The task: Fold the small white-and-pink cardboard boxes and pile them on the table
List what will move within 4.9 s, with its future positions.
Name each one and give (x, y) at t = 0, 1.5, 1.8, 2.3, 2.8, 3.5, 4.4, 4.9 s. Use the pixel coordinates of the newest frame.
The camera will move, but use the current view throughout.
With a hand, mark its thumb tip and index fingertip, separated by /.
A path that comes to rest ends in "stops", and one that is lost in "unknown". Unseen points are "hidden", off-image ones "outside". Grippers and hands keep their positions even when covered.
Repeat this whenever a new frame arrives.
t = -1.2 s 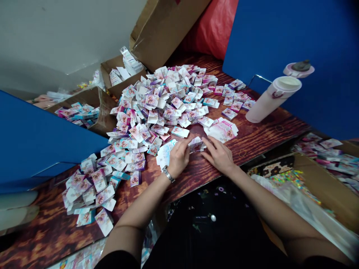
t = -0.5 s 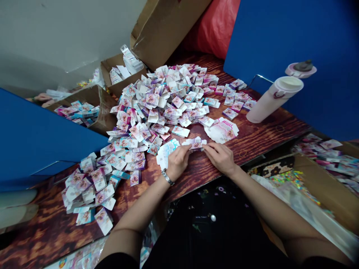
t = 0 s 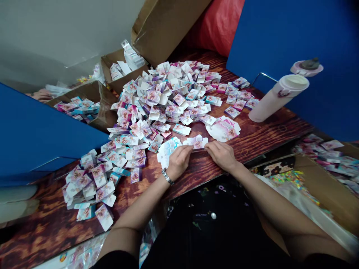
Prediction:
small white-and-purple cardboard box: (198, 149) (197, 146) (197, 144) (198, 142) (200, 142) (201, 144) (202, 151) (201, 150)
left hand: (190, 152)/(194, 147) (202, 154)/(194, 140) (200, 151)/(192, 139) (198, 149)/(193, 139) (198, 150)/(197, 138) (199, 151)/(198, 138) (198, 155)/(200, 142) (201, 154)/(200, 144)
right hand: (206, 148)/(205, 148) (204, 150)/(202, 140) (204, 151)/(199, 141) (201, 149)/(202, 147) (201, 148)/(203, 149) (202, 147)/(204, 148) (206, 146)/(207, 146) (207, 146)/(208, 146)

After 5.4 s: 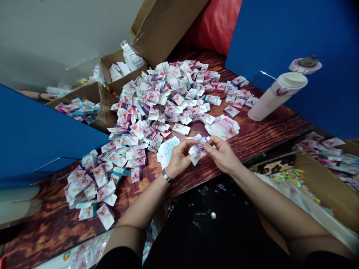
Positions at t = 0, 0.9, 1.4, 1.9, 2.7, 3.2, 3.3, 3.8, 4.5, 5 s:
small white-and-purple cardboard box: (198, 151) (194, 152) (195, 147) (198, 142) (200, 146) (198, 147) (198, 147) hidden hidden hidden
small white-and-purple cardboard box: hidden hidden hidden hidden hidden hidden hidden (194, 143) (202, 145) (202, 143)
left hand: (201, 154)/(198, 144) (202, 154)/(199, 144) (191, 152)/(194, 145) (198, 152)/(197, 138) (197, 156)/(200, 143) (197, 155)/(195, 137) (197, 155)/(195, 136) (182, 138)/(181, 120) (198, 150)/(199, 135) (201, 151)/(198, 138)
right hand: (204, 145)/(208, 146) (202, 148)/(204, 147) (203, 146)/(206, 147) (200, 146)/(202, 147) (205, 147)/(200, 144) (205, 150)/(197, 144) (205, 152)/(197, 143) (202, 145)/(198, 138) (204, 146)/(199, 139) (204, 143)/(203, 136)

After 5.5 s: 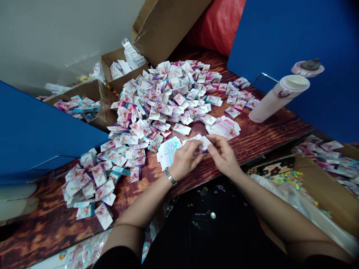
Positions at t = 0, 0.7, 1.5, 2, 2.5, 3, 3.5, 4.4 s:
small white-and-purple cardboard box: (203, 145) (200, 146) (186, 130) (183, 120) hidden hidden hidden hidden
small white-and-purple cardboard box: hidden hidden (192, 145) (192, 148) (202, 145) (202, 147) (199, 144) (197, 150)
left hand: (201, 154)/(203, 144) (201, 153)/(198, 134) (192, 134)/(186, 112) (188, 126)/(177, 101) (197, 154)/(199, 136) (199, 155)/(198, 145) (201, 154)/(198, 140) (196, 154)/(193, 134)
right hand: (209, 145)/(205, 138) (207, 150)/(201, 138) (197, 144)/(193, 133) (200, 144)/(197, 141) (205, 146)/(199, 136) (203, 147)/(201, 142) (204, 151)/(198, 147) (202, 153)/(194, 143)

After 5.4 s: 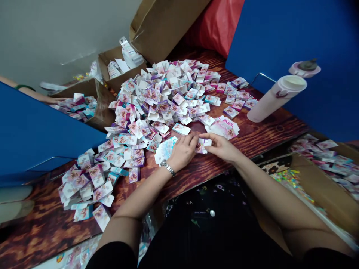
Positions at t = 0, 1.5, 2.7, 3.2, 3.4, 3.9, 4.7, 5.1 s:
stack of flat white-and-pink box blanks: (223, 128) (223, 128) (220, 130) (202, 149) stops
left hand: (195, 149)/(198, 136) (197, 154)/(200, 144) (190, 122)/(184, 97) (199, 139)/(202, 130) (192, 144)/(195, 136) (199, 158)/(199, 150) stops
right hand: (204, 148)/(198, 137) (208, 141)/(204, 136) (216, 124)/(216, 114) (200, 142)/(201, 133) (206, 143)/(203, 135) (210, 157)/(206, 148) (210, 157)/(210, 147) (209, 157)/(210, 149)

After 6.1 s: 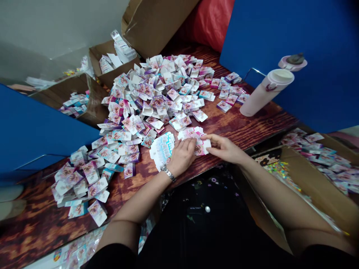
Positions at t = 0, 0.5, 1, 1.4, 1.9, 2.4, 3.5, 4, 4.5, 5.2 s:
small white-and-pink cardboard box: (202, 147) (202, 147) (203, 147) (198, 141) (196, 142) (193, 146) hidden hidden hidden hidden
small white-and-pink cardboard box: hidden hidden hidden hidden hidden hidden (204, 145) (199, 141) (197, 141) (169, 106)
left hand: (197, 154)/(196, 140) (199, 155)/(197, 139) (197, 153)/(198, 141) (196, 150)/(193, 135) (195, 151)/(192, 135) (193, 152)/(191, 133) (199, 150)/(200, 138) (197, 150)/(197, 137) (195, 151)/(194, 132) (178, 123)/(163, 97)
right hand: (206, 149)/(199, 140) (206, 148)/(200, 141) (203, 147)/(201, 143) (204, 147)/(199, 143) (197, 142)/(197, 139) (197, 153)/(191, 141) (205, 145)/(203, 140) (202, 148)/(198, 144) (199, 140)/(197, 138) (202, 142)/(200, 133)

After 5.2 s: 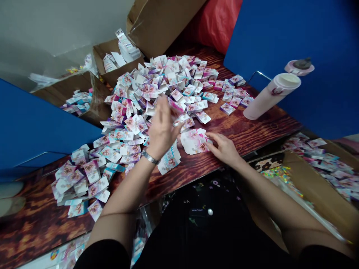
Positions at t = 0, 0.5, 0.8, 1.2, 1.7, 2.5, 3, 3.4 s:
small white-and-pink cardboard box: hidden (205, 146) (206, 145) (205, 147) (206, 143) (202, 143) (198, 148) (163, 99)
left hand: (183, 125)/(169, 99) (201, 157)/(201, 141) (200, 156)/(203, 141) (202, 155)/(201, 138) (201, 151)/(200, 139) (200, 152)/(199, 136) (198, 151)/(197, 136) (196, 136)/(193, 116)
right hand: (206, 145)/(204, 136) (204, 150)/(205, 139) (207, 145)/(206, 143) (207, 146)/(201, 138) (206, 144)/(206, 137) (204, 143)/(202, 139) (204, 152)/(196, 145) (205, 148)/(204, 137)

